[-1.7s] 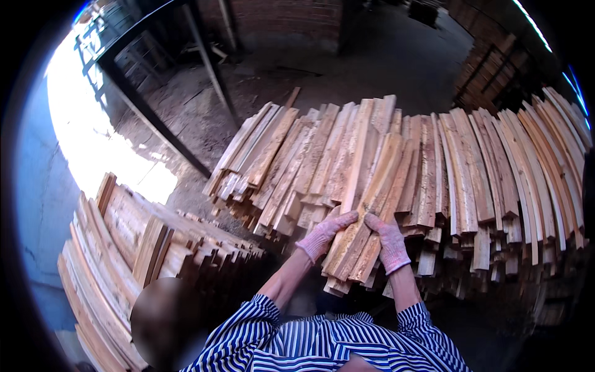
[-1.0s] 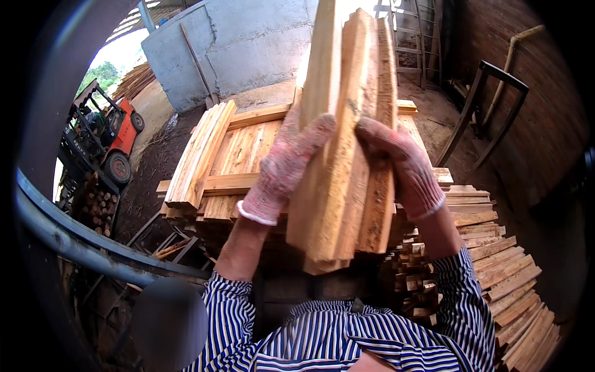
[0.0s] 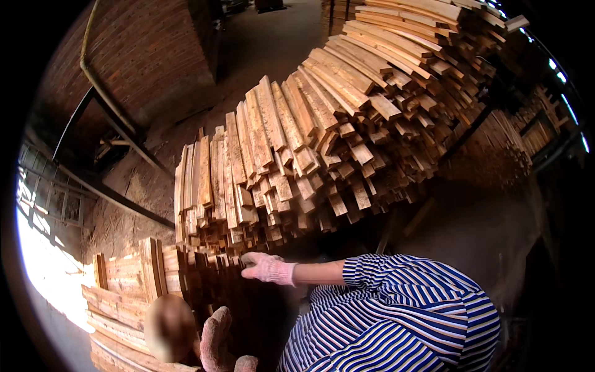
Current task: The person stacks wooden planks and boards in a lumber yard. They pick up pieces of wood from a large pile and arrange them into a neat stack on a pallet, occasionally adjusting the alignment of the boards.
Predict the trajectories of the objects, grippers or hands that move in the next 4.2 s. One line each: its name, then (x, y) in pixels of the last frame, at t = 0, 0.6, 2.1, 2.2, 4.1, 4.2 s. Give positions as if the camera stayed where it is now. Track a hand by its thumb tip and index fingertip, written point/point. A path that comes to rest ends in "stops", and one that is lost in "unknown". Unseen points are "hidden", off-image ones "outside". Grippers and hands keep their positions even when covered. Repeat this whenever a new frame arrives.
small bunch of pale wooden slats: hidden hidden outside outside (327, 100) (320, 109)
small bunch of pale wooden boards: hidden hidden outside outside (344, 91) (334, 96)
left hand: (248, 354)/(210, 318) (402, 328)/(458, 313) (379, 60)/(377, 65) (376, 54)/(376, 60) (348, 115)/(347, 116) (341, 120)/(339, 120)
right hand: (243, 274)/(244, 259) (361, 119)/(379, 94) (419, 1)/outside (418, 2)/outside (392, 162)/(390, 120) (388, 164)/(382, 123)

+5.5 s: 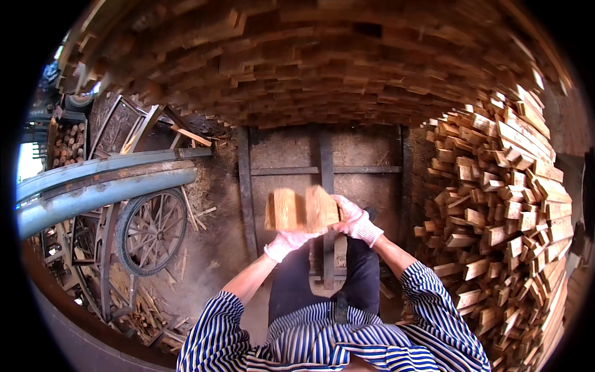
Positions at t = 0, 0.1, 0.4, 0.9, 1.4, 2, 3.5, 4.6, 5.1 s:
small bunch of pale wooden slats: (284, 210) (280, 219) (280, 196) (269, 169) (276, 142) (284, 138) (289, 140) stops
small bunch of pale wooden boards: (320, 207) (309, 213) (288, 189) (291, 155) (362, 139) (372, 137) (409, 154) stops
small bunch of orange wooden slats: hidden hidden hidden hidden hidden hidden hidden (559, 202) (560, 258)
left hand: (313, 224)/(319, 204) (298, 217)/(309, 200) (279, 190)/(285, 180) (276, 191)/(267, 176) (279, 149)/(279, 137) (286, 148)/(286, 134) (364, 244)/(364, 227) (546, 197)/(538, 189) (525, 266)/(535, 250)
right hand: (329, 228)/(327, 199) (320, 220)/(315, 195) (295, 195)/(289, 181) (317, 181)/(319, 165) (370, 144)/(369, 132) (378, 141)/(377, 132) (421, 278)/(447, 270) (541, 241)/(549, 252) (545, 265)/(546, 262)

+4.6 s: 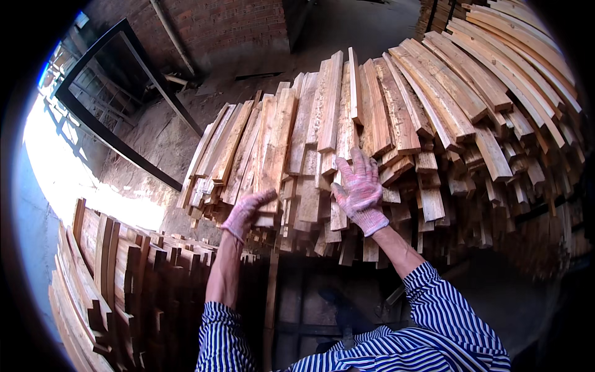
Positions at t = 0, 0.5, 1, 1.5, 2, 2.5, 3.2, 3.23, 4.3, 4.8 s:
small bunch of light wooden slats: (329, 100) (320, 99) (313, 97) (347, 89) (326, 113) (305, 268) outside outside (303, 348) (319, 359)
small bunch of orange wooden slats: (276, 149) (325, 166) (405, 160) (413, 156) (377, 146) (327, 250) (276, 355) (279, 357) (300, 319) (325, 299)
left hand: (269, 193)/(270, 190) (327, 259)/(316, 229) (317, 132)/(308, 135) (351, 108)/(336, 106) (312, 150)/(302, 148) (328, 317)/(306, 292) (303, 368)/(292, 353) (308, 368)/(293, 352) (324, 347)/(311, 352) (330, 357)/(319, 356)
right hand: (316, 193)/(334, 157) (324, 228)/(332, 197) (391, 237)/(402, 207) (390, 236)/(403, 203) (368, 237)/(377, 197) (331, 300)/(319, 284) outside/(305, 347) (318, 371)/(302, 346) (321, 307)/(306, 304) (327, 291)/(320, 293)

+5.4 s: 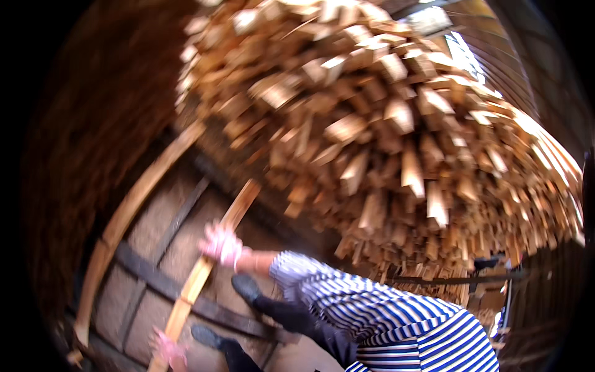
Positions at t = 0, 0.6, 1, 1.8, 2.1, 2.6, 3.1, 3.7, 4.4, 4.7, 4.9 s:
small bunch of light wooden slats: (170, 337) hidden hidden hidden hidden hidden hidden hidden (161, 345) stops
bundle of wide wooden planks: hidden hidden (524, 102) (512, 114) (523, 110) (551, 154) (569, 194) hidden (379, 348) (286, 311) (287, 322)
left hand: (183, 347)/(152, 331) (315, 324)/(286, 302) (527, 133)/(505, 111) (501, 94)/(489, 95) (511, 101)/(499, 102) (531, 155)/(507, 154) (535, 207)/(510, 199) (536, 295)/(511, 274) (322, 325)/(325, 323) (245, 293)/(255, 294) (251, 298)/(259, 297)
right hand: (211, 253)/(201, 245) (399, 296)/(405, 271) (529, 186)/(519, 181) (494, 113)/(494, 102) (503, 114)/(500, 108) (542, 161)/(523, 152) (553, 221)/(534, 180) (553, 304)/(543, 243) (332, 319)/(322, 325) (253, 286)/(252, 295) (260, 292)/(258, 297)

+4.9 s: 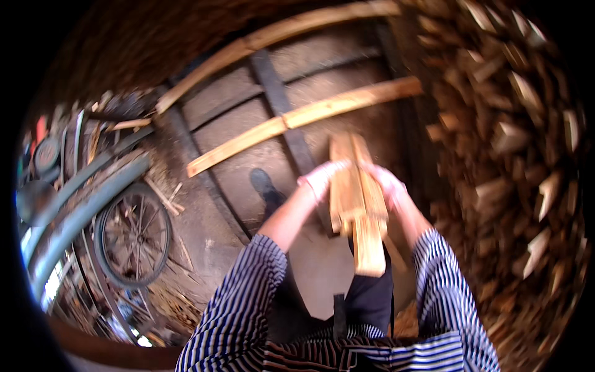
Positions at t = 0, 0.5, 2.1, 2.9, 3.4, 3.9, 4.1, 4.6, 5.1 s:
bundle of wide wooden planks: (356, 197) (275, 173) (205, 127) stops
left hand: (348, 161)/(353, 169) (254, 194)/(261, 178) (204, 190)/(221, 177) outside unknown
right hand: (359, 165)/(352, 168) (257, 201)/(300, 166) (303, 280)/(321, 239) unknown

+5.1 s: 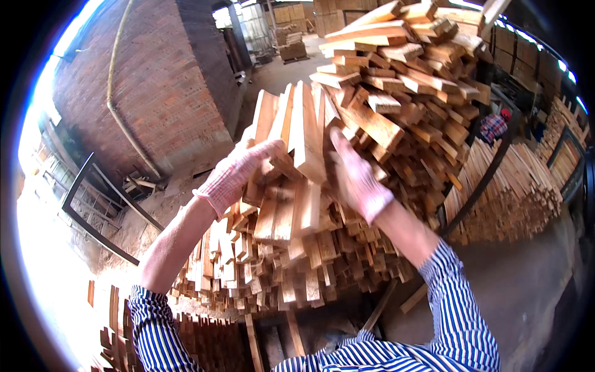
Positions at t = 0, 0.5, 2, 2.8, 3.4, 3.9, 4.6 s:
bundle of mixed wooden planks: (288, 158) (296, 206) (323, 348) (280, 349) (276, 348) (276, 348) hidden
left hand: (268, 142)/(263, 149) (257, 209)/(271, 207) (310, 348)/(322, 346) (304, 346)/(302, 346) (313, 365)/(312, 369) (217, 295)/(218, 289) (230, 157)/(242, 165)
right hand: (324, 139)/(310, 141) (307, 212)/(305, 205) (314, 342)/(318, 346) (295, 344)/(282, 332) (348, 342)/(348, 325) (308, 273)/(316, 239) (266, 185)/(262, 140)

